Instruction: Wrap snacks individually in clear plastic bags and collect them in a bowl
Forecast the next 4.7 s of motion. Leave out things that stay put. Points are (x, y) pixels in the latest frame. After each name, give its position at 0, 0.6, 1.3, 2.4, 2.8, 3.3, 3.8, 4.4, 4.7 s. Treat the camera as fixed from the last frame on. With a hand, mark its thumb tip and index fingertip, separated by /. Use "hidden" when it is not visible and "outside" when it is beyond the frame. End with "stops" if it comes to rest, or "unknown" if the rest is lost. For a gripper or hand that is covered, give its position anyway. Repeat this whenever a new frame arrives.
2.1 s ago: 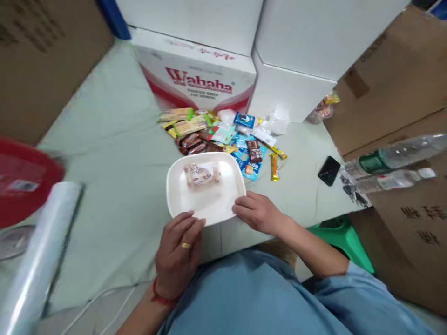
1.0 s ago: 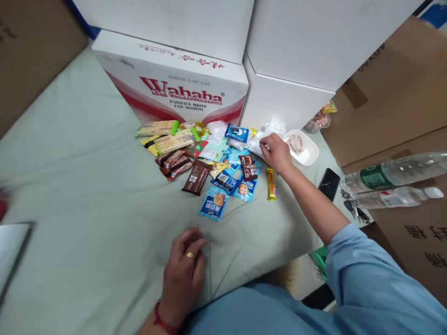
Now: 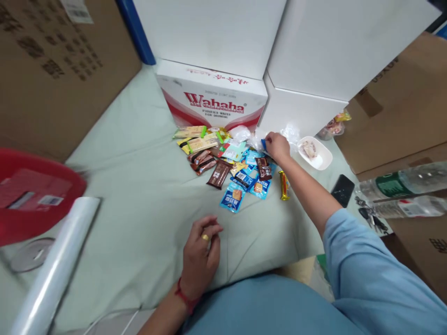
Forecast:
clear plastic wrap sheet: hidden (267, 121) (249, 191) (256, 199) (257, 194) (250, 190) (245, 189) (245, 193) (250, 197)
left hand: (214, 233)/(224, 231) (242, 196)/(243, 197) (244, 195)/(239, 195) (244, 203)/(243, 190) (244, 204)/(246, 204) (236, 192)/(233, 193) (237, 191)/(230, 192) (235, 190)/(229, 192) (222, 185)/(214, 188)
right hand: (268, 140)/(264, 139) (271, 118)/(272, 120) (268, 188)/(267, 192) (269, 187)/(272, 187) (272, 179)/(273, 182) (258, 194)/(264, 195) (254, 197)/(255, 194) (254, 190)/(257, 192) (281, 216)/(283, 218)

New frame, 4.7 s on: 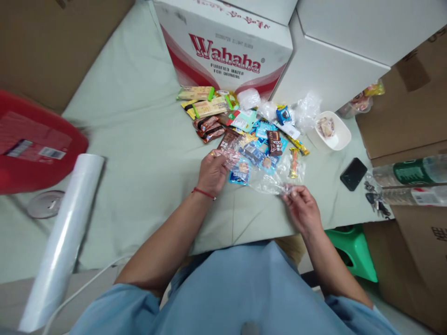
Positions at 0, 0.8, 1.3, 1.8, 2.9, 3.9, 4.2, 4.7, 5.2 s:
clear plastic wrap sheet: (260, 170) (255, 189) (256, 194) (266, 208) (268, 203) (266, 199) (259, 199) (258, 204) (258, 205)
left hand: (232, 155)/(222, 157) (228, 161)/(225, 158) (228, 160)/(220, 154) (227, 173)/(209, 166) (234, 166)/(228, 170) (225, 180)/(217, 183) (219, 186)/(214, 187) (223, 198)/(228, 175) (213, 170)/(211, 174)
right hand: (290, 193)/(291, 195) (260, 164)/(259, 160) (267, 163)/(267, 165) (274, 171)/(269, 172) (287, 176)/(283, 177) (300, 177)/(297, 179) (294, 175)/(292, 177) (285, 172)/(284, 175) (286, 176)/(284, 179)

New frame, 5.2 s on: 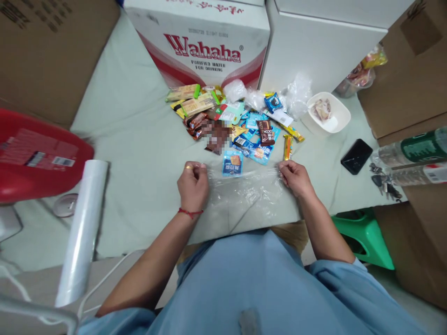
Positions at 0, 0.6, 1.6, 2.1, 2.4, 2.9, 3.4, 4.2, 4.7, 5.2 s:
clear plastic wrap sheet: (244, 194) (251, 177) (248, 196) (250, 188) (238, 203) (249, 197) stops
green-ended wafer packets: (198, 104) (198, 104) (198, 104) (198, 104) (198, 104) (193, 106) (235, 167) (250, 187) stops
green-ended wafer packet: (183, 92) (183, 92) (183, 92) (183, 92) (183, 92) (183, 92) (183, 92) (183, 92) (179, 89) (249, 177)
left hand: (204, 165)/(203, 168) (222, 179)/(222, 176) (210, 199)/(218, 177) (210, 191)/(217, 177) (218, 186)/(222, 170) (219, 187)/(222, 169) stops
right hand: (277, 164)/(278, 168) (277, 159)/(273, 154) (280, 204)/(270, 202) (217, 241)/(207, 230) (251, 202)/(241, 197) (209, 107)/(201, 101) (237, 159)/(228, 158) (230, 139)/(227, 138) (192, 89)/(191, 89) (257, 171)/(255, 175)

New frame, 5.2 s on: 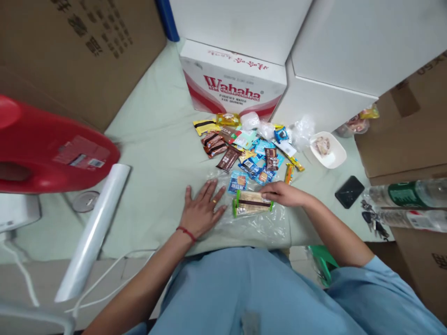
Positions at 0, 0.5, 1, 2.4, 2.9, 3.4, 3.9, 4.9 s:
clear plastic wrap sheet: (251, 214) (251, 214) (251, 214) (250, 198) (247, 198) (246, 198) (248, 196) (245, 200)
left hand: (224, 206)/(226, 187) (226, 220)/(224, 187) (225, 224)/(225, 190) (217, 203)/(219, 204) (220, 204)/(220, 203) (214, 201)/(213, 204) (213, 212)/(225, 203) (203, 192)/(203, 187)
right hand: (261, 194)/(257, 197) (252, 213)/(244, 194) (255, 209)/(247, 192) (276, 186)/(273, 188) (269, 198)/(269, 199) (273, 198)/(272, 197) (260, 174)/(258, 164) (245, 211)/(235, 207)

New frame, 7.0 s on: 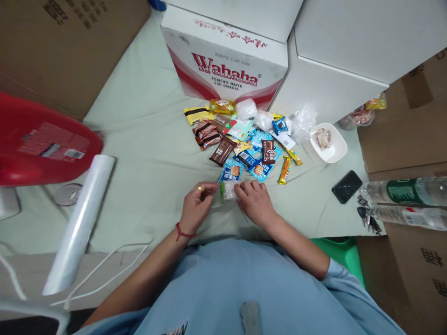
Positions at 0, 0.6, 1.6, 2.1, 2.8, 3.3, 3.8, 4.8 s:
clear plastic wrap sheet: (229, 191) (240, 195) (316, 142) (318, 147) stops
green-ended wafer packets: (229, 193) (239, 195) (316, 142) (318, 147) stops
green-ended wafer packet: (229, 189) (239, 193) (316, 141) (318, 146) stops
black smartphone: (346, 186) (346, 186) (346, 186) (346, 185) (343, 182) (348, 175) (347, 181) (347, 181)
orange-yellow snack bar: (284, 170) (284, 170) (284, 170) (284, 170) (284, 170) (284, 170) (279, 159) (279, 160)
left hand: (211, 196)/(217, 190) (244, 191)/(236, 183) (194, 211)/(194, 196) unknown
right hand: (237, 200)/(233, 188) (244, 197)/(236, 192) (322, 147)/(321, 149) (338, 177)/(353, 191) (334, 182)/(346, 185) (343, 176)/(341, 178) (293, 149)/(290, 152) (244, 193)/(246, 193)

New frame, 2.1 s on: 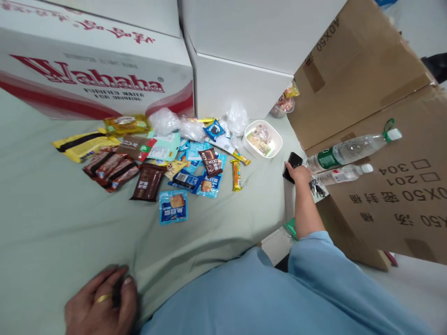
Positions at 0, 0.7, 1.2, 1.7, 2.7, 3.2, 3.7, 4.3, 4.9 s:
crumpled clear plastic wrap: hidden hidden hidden hidden (182, 220) (183, 219) (192, 215) (190, 222) (197, 230)
orange-yellow snack bar: (236, 175) (236, 175) (236, 175) (226, 167) (223, 170) stops
right hand: (286, 162)/(300, 170) (284, 167)/(293, 166) (287, 162)/(287, 163) (234, 154)/(232, 157) (192, 225)/(196, 223) (190, 223)/(192, 219) (214, 196)/(209, 198) (197, 213)/(204, 212) (219, 201)/(216, 192)

